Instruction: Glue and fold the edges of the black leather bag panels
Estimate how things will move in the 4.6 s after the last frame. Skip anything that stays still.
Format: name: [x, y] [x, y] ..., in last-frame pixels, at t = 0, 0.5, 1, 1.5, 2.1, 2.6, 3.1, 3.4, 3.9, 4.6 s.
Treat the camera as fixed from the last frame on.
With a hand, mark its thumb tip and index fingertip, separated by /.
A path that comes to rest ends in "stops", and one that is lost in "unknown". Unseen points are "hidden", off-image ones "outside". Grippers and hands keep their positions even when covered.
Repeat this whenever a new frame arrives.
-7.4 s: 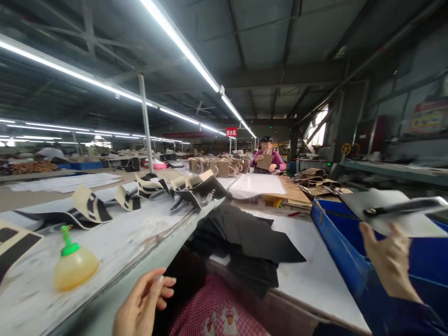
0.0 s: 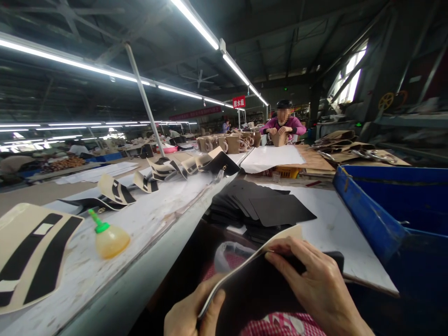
beige-backed bag panel with black strips: [270, 245] [257, 261] [259, 260] [261, 259] [252, 267] [260, 236] [263, 247] [264, 246] [277, 245] [285, 252]
black leather lining sheet: [255, 291] [263, 299] [256, 300] [266, 287] [264, 294] [261, 270] [278, 278] [279, 274] [286, 275] [293, 288]
right hand: [272, 246]/[270, 253] [272, 248]/[257, 247] [255, 269]/[244, 271] [277, 249]/[277, 257] [270, 254]/[259, 256] [291, 249]/[290, 247] [295, 237]/[300, 250] [295, 241]/[301, 252] [295, 246]/[302, 261] [296, 255]/[303, 278]

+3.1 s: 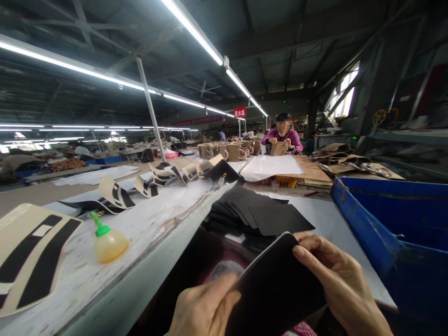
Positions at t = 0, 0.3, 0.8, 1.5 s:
beige-backed bag panel with black strips: [262, 254] [264, 252] [276, 251] [283, 257]
black leather lining sheet: [277, 285] [278, 280] [284, 281] [290, 292]
left hand: [230, 288]/[239, 291] [240, 271]/[249, 268] [259, 268]/[268, 251] [271, 264]/[281, 251]
right hand: [292, 244]/[297, 257] [293, 248]/[299, 259] [293, 252]/[299, 268] [293, 260]/[300, 282]

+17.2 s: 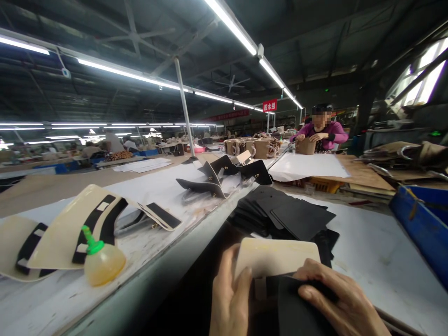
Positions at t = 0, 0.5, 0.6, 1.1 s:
beige-backed bag panel with black strips: [273, 275] [272, 288] [271, 293] [263, 257]
black leather lining sheet: [308, 310] [305, 324] [313, 325] hidden
right hand: [295, 283]/[295, 288] [299, 290]/[299, 296] [303, 288]/[305, 301] [283, 292]/[274, 245]

